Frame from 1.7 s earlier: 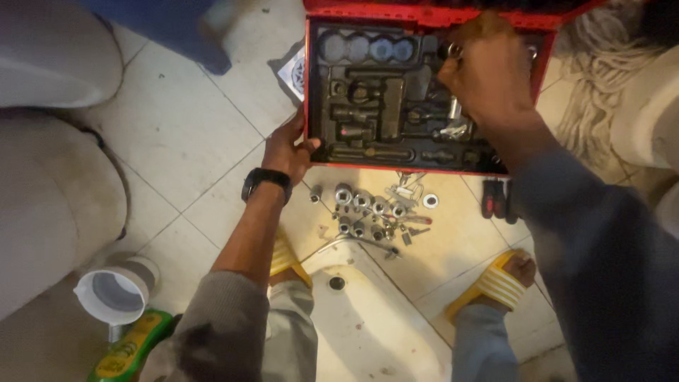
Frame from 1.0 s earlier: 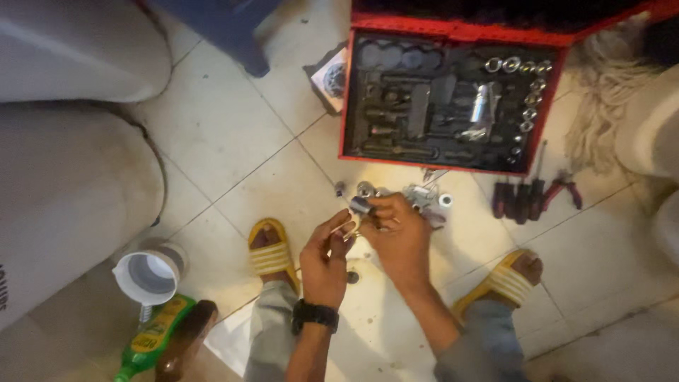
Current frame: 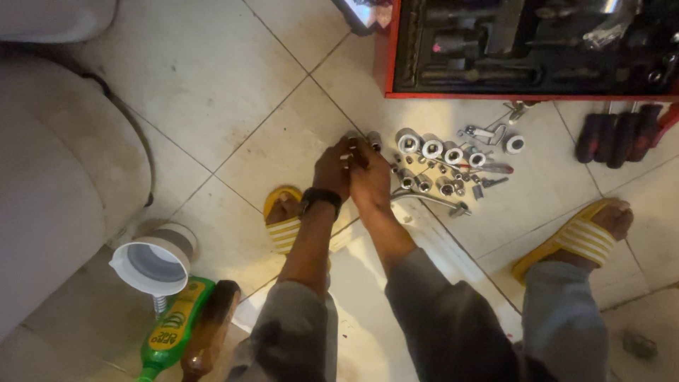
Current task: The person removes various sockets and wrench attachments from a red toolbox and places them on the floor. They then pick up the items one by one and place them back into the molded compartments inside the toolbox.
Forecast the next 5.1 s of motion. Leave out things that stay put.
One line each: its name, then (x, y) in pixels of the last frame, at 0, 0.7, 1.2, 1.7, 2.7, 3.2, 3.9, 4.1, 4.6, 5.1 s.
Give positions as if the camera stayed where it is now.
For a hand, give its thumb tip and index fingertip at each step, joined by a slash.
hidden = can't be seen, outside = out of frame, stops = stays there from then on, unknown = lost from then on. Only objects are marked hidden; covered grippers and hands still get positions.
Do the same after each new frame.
short chrome socket: outside outside outside outside (347, 171) (336, 156) (334, 141) stops
left hand: (352, 164)/(354, 146) (523, 49)/(527, 24) outside outside (345, 178)/(338, 157) (330, 166)/(329, 140) (324, 151)/(320, 112) (419, 109)/(427, 62) outside outside
right hand: (353, 162)/(349, 141) (625, 72)/(637, 23) outside outside (358, 181)/(352, 160) (340, 167)/(336, 145) (391, 175)/(382, 147) (551, 127)/(559, 98) outside outside

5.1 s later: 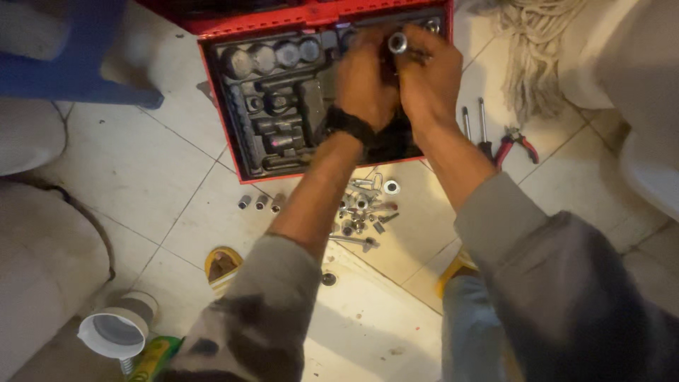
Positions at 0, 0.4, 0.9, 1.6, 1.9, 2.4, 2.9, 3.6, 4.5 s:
short chrome socket: (398, 44) (379, 75) (229, 228) (230, 221) stops
short chrome socket: (415, 43) (415, 43) (415, 43) (415, 43) (415, 43) (415, 43) (403, 41) (355, 104) (198, 243)
left hand: (391, 63)/(394, 25) (368, 99)/(372, 82) (219, 241)/(213, 222) (219, 231)/(216, 208) (217, 231)/(214, 208) (247, 186)/(255, 172) (390, 63)/(394, 32) (362, 107)/(354, 87) (199, 250)/(194, 235)
right hand: (401, 52)/(403, 36) (378, 105)/(382, 81) (229, 239)/(230, 224) (228, 238)/(223, 214) (232, 241)/(224, 224) (358, 204)/(351, 189) (413, 70)/(416, 37) (369, 116)/(364, 90) (200, 255)/(194, 239)

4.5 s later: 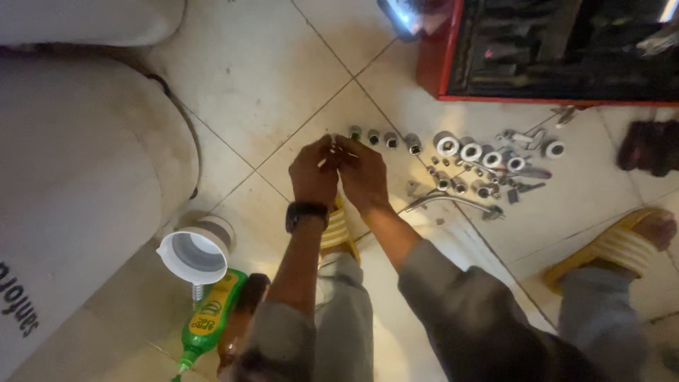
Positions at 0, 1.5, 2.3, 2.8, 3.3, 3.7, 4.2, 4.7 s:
short chrome socket: hidden outside outside (507, 162) (334, 165) (326, 161) (329, 160) (332, 160)
left hand: (331, 155)/(327, 136) outside outside (507, 186)/(521, 143) (330, 195)/(329, 162) (327, 179)/(324, 150) (343, 178)/(343, 142) outside
right hand: (342, 157)/(336, 137) outside outside (511, 164)/(510, 145) (340, 171)/(337, 158) (331, 168)/(324, 155) (428, 196)/(422, 186) outside

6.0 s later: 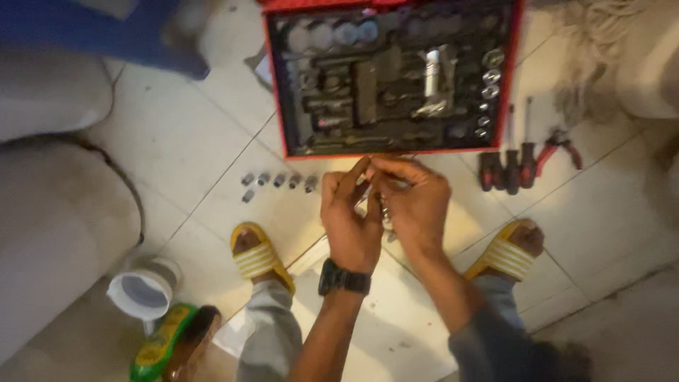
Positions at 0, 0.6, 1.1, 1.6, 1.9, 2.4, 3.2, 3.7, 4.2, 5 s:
short chrome socket: (371, 173) (266, 214) (263, 201) stops
short chrome socket: (493, 58) (493, 58) (493, 58) (493, 58) (493, 58) (506, 71) (417, 196) (317, 229) (285, 204) (286, 207)
left hand: (372, 189)/(366, 156) (272, 232)/(260, 210) (274, 229)/(261, 205) (329, 206)/(334, 193) (469, 93)/(491, 48) (487, 95)/(512, 47) (416, 209)/(413, 186) (307, 253)/(308, 233) (281, 234)/(279, 205) (333, 205)/(339, 194)
right hand: (375, 175)/(376, 162) (267, 219)/(262, 208) (266, 210)/(267, 200) (410, 202)/(401, 191) (508, 89)/(503, 63) (511, 90)/(514, 59) (425, 204)/(427, 186) (320, 241)/(316, 223) (283, 214)/(281, 202) (411, 193)/(403, 183)

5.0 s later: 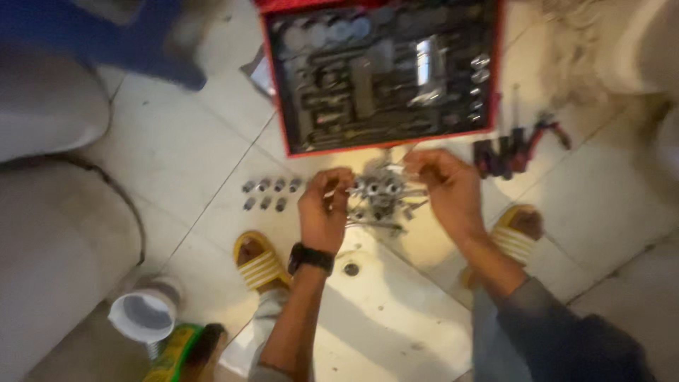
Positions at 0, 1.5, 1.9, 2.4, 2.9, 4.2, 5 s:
short chrome socket: (480, 62) (452, 150) (344, 237) (306, 211) (304, 205) stops
long chrome socket: (423, 62) (423, 62) (423, 62) hidden hidden (434, 73) (434, 151)
left hand: (342, 187)/(347, 176) (461, 165)/(459, 144) (338, 242)/(337, 233) (299, 233)/(300, 207) (301, 233)/(298, 210) (438, 99)/(430, 65) (423, 166)/(423, 154)
right hand: (421, 169)/(411, 159) (459, 150)/(450, 139) (352, 236)/(351, 231) (309, 219)/(305, 207) (315, 226)/(313, 217) (439, 79)/(441, 68) (443, 164)/(437, 150)

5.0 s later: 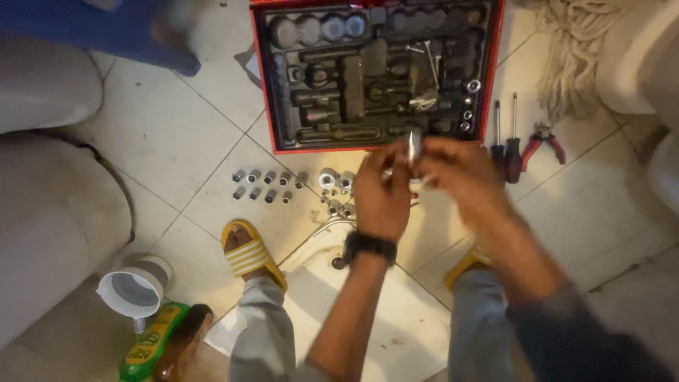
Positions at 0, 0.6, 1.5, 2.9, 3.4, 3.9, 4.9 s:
long chrome socket: (414, 147) (305, 213) hidden (298, 201) stops
small chrome socket: (473, 86) (473, 86) (473, 86) (457, 114) (326, 228) (277, 233) (280, 227)
left hand: (400, 162)/(402, 150) (295, 225)/(296, 208) (305, 203)/(301, 191) (432, 157)/(454, 102) (325, 270)/(319, 217) (284, 269)/(280, 229) (354, 182)/(360, 162)
right hand: (424, 162)/(419, 147) (294, 214)/(300, 205) (344, 206)/(344, 196) (464, 127)/(464, 109) (343, 233)/(342, 212) (292, 239)/(289, 223) (439, 159)/(435, 155)

